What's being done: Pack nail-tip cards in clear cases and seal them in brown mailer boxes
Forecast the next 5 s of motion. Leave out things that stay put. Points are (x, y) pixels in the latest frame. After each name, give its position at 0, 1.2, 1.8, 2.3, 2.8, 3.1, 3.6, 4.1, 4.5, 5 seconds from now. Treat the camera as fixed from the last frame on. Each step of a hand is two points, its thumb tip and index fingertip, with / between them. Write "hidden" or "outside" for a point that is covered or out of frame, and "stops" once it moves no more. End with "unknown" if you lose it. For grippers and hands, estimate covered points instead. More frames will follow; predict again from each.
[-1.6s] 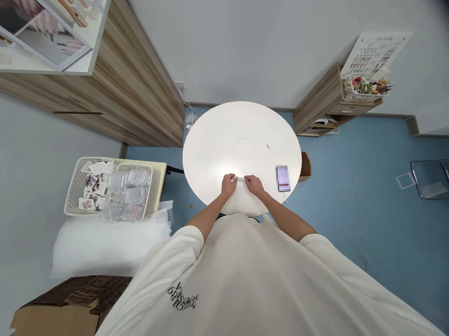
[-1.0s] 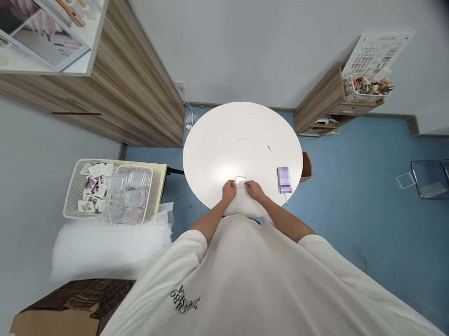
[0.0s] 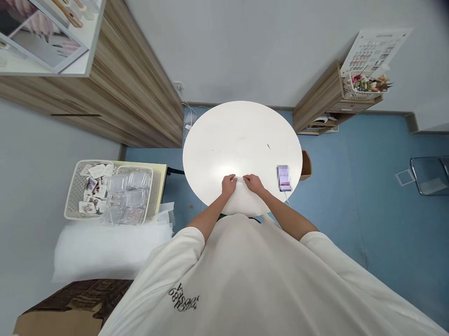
nail-tip card: hidden hidden hidden hidden hidden hidden hidden hidden (56, 209) (107, 187)
left hand: (236, 178)/(235, 175) (233, 189)/(232, 180) (233, 190)/(232, 184) (201, 189)/(202, 185) (135, 201)/(135, 195) (92, 211)/(91, 205) (99, 197)/(89, 196) (101, 197)/(90, 194) (92, 202)/(77, 199) (134, 187)/(123, 174)
right hand: (245, 179)/(242, 181) (250, 181)/(247, 175) (249, 188)/(246, 184) (229, 180)/(224, 178) (164, 192)/(159, 192) (125, 199)/(119, 200) (104, 198)/(99, 200) (105, 195)/(102, 197) (101, 196)/(99, 197) (140, 176)/(140, 168)

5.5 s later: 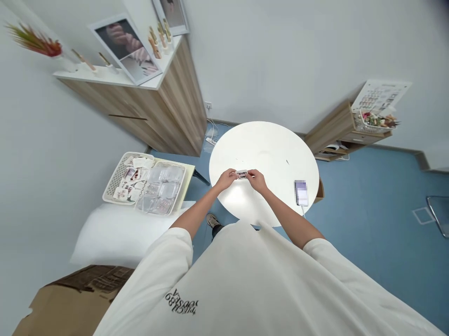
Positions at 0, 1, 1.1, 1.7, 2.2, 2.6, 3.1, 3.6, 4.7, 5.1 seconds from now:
nail-tip card: (242, 175) (267, 190) (267, 190) (264, 191) (263, 190) (263, 190) (263, 190) (260, 189) (258, 190) (252, 188)
left hand: (237, 177)/(237, 173) (258, 194)/(258, 191) (257, 194)/(258, 191) (256, 198)/(256, 192) (254, 193)/(253, 189) (257, 186)/(255, 179) (255, 185)/(255, 178) (253, 196)/(254, 188) (252, 208)/(257, 203) (245, 205)/(250, 199)
right hand: (247, 175)/(245, 175) (269, 192)/(269, 192) (269, 192)/(268, 192) (266, 195)/(265, 194) (268, 192)/(266, 189) (267, 185)/(267, 180) (270, 179)/(266, 179) (269, 188)/(265, 187) (263, 208)/(260, 196) (257, 205)/(255, 194)

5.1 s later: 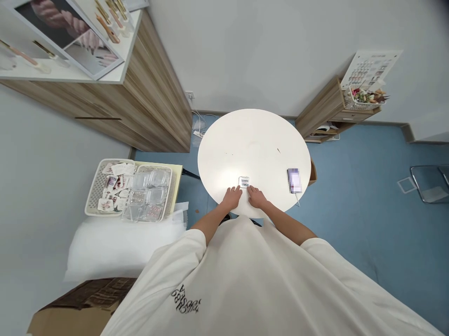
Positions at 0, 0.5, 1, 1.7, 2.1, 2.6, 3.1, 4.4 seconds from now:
clear plastic case: (244, 182) (221, 176) stops
nail-tip card: (244, 182) (221, 176) stops
left hand: (238, 200)/(243, 193) (213, 193)/(219, 186) unknown
right hand: (250, 198)/(247, 187) (227, 192)/(224, 181) (226, 194)/(224, 180) (245, 223)/(242, 210) (237, 236)/(234, 227) (200, 252)/(198, 244) (181, 259)/(180, 251) (166, 247)/(165, 239)

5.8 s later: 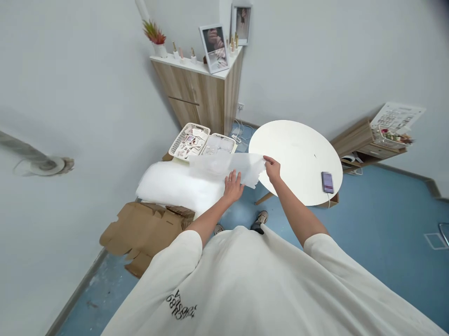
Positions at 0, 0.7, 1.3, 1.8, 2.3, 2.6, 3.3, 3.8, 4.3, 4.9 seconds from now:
clear plastic case: (265, 160) (265, 160) (265, 160) (265, 160) (265, 160) (265, 160) (269, 161) (287, 170) stops
nail-tip card: (265, 160) (265, 160) (265, 160) (265, 160) (265, 160) (265, 160) (269, 161) (288, 170) (288, 170) hidden
white foam wrap sheet: (226, 169) (279, 166) (297, 159) (291, 159) (292, 158) (294, 157) (294, 157) (294, 157) (299, 156) (299, 156)
left hand: (243, 185)/(241, 171) (280, 178)/(277, 174) (289, 174)/(285, 171) (279, 174)/(279, 173) (288, 175)/(288, 172) (285, 169)/(287, 166) (269, 163)/(271, 159) (286, 172)/(290, 169) (286, 170)/(289, 167) (290, 163)/(292, 160)
right hand: (267, 164)/(263, 158) (306, 160)/(301, 157) (309, 161)/(305, 158) (292, 177)/(288, 174) (295, 175)/(292, 171) (294, 180)/(291, 176) (293, 183)/(288, 179) (292, 188)/(290, 183) (295, 186)/(290, 184) (299, 170)/(296, 172)

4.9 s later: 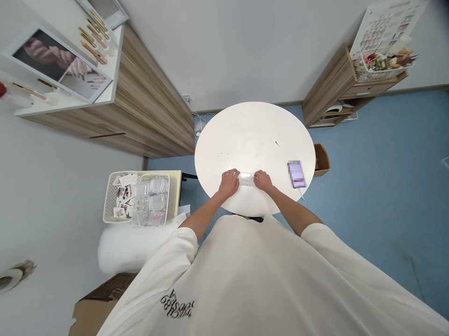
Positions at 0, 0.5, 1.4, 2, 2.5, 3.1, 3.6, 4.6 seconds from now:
left hand: (237, 180)/(240, 173) (241, 187)/(247, 181) (243, 190)/(247, 184) (245, 188)/(246, 184) (242, 183)/(246, 171) (242, 187)/(246, 174) (243, 186)/(245, 184) (243, 186)/(248, 176)
right hand: (256, 177)/(255, 178) (255, 174)/(255, 175) (252, 192)/(248, 184) (251, 187)/(249, 183) (249, 179)/(250, 175) (251, 187)/(246, 178) (250, 187)/(247, 183) (255, 178)/(261, 176)

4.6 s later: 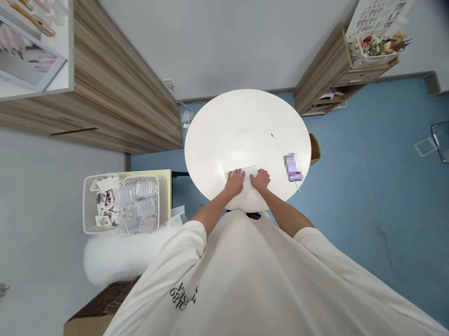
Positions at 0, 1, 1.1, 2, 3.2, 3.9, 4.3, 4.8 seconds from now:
white foam wrap sheet: (241, 168) (238, 166) (236, 166) (232, 167) (238, 164) (237, 162) (239, 165) (240, 167)
left hand: (240, 183)/(245, 172) (240, 189)/(245, 177) (238, 187)/(244, 180) (231, 179)/(224, 178) (237, 179)/(240, 177) (239, 185)/(243, 175) (240, 183)/(244, 175) (239, 187)/(243, 177)
right hand: (252, 174)/(258, 171) (250, 175)/(251, 171) (246, 178)/(246, 172) (245, 186)/(241, 174) (249, 189)/(241, 178) (250, 188)/(242, 179) (251, 189)/(243, 180) (251, 189)/(243, 182)

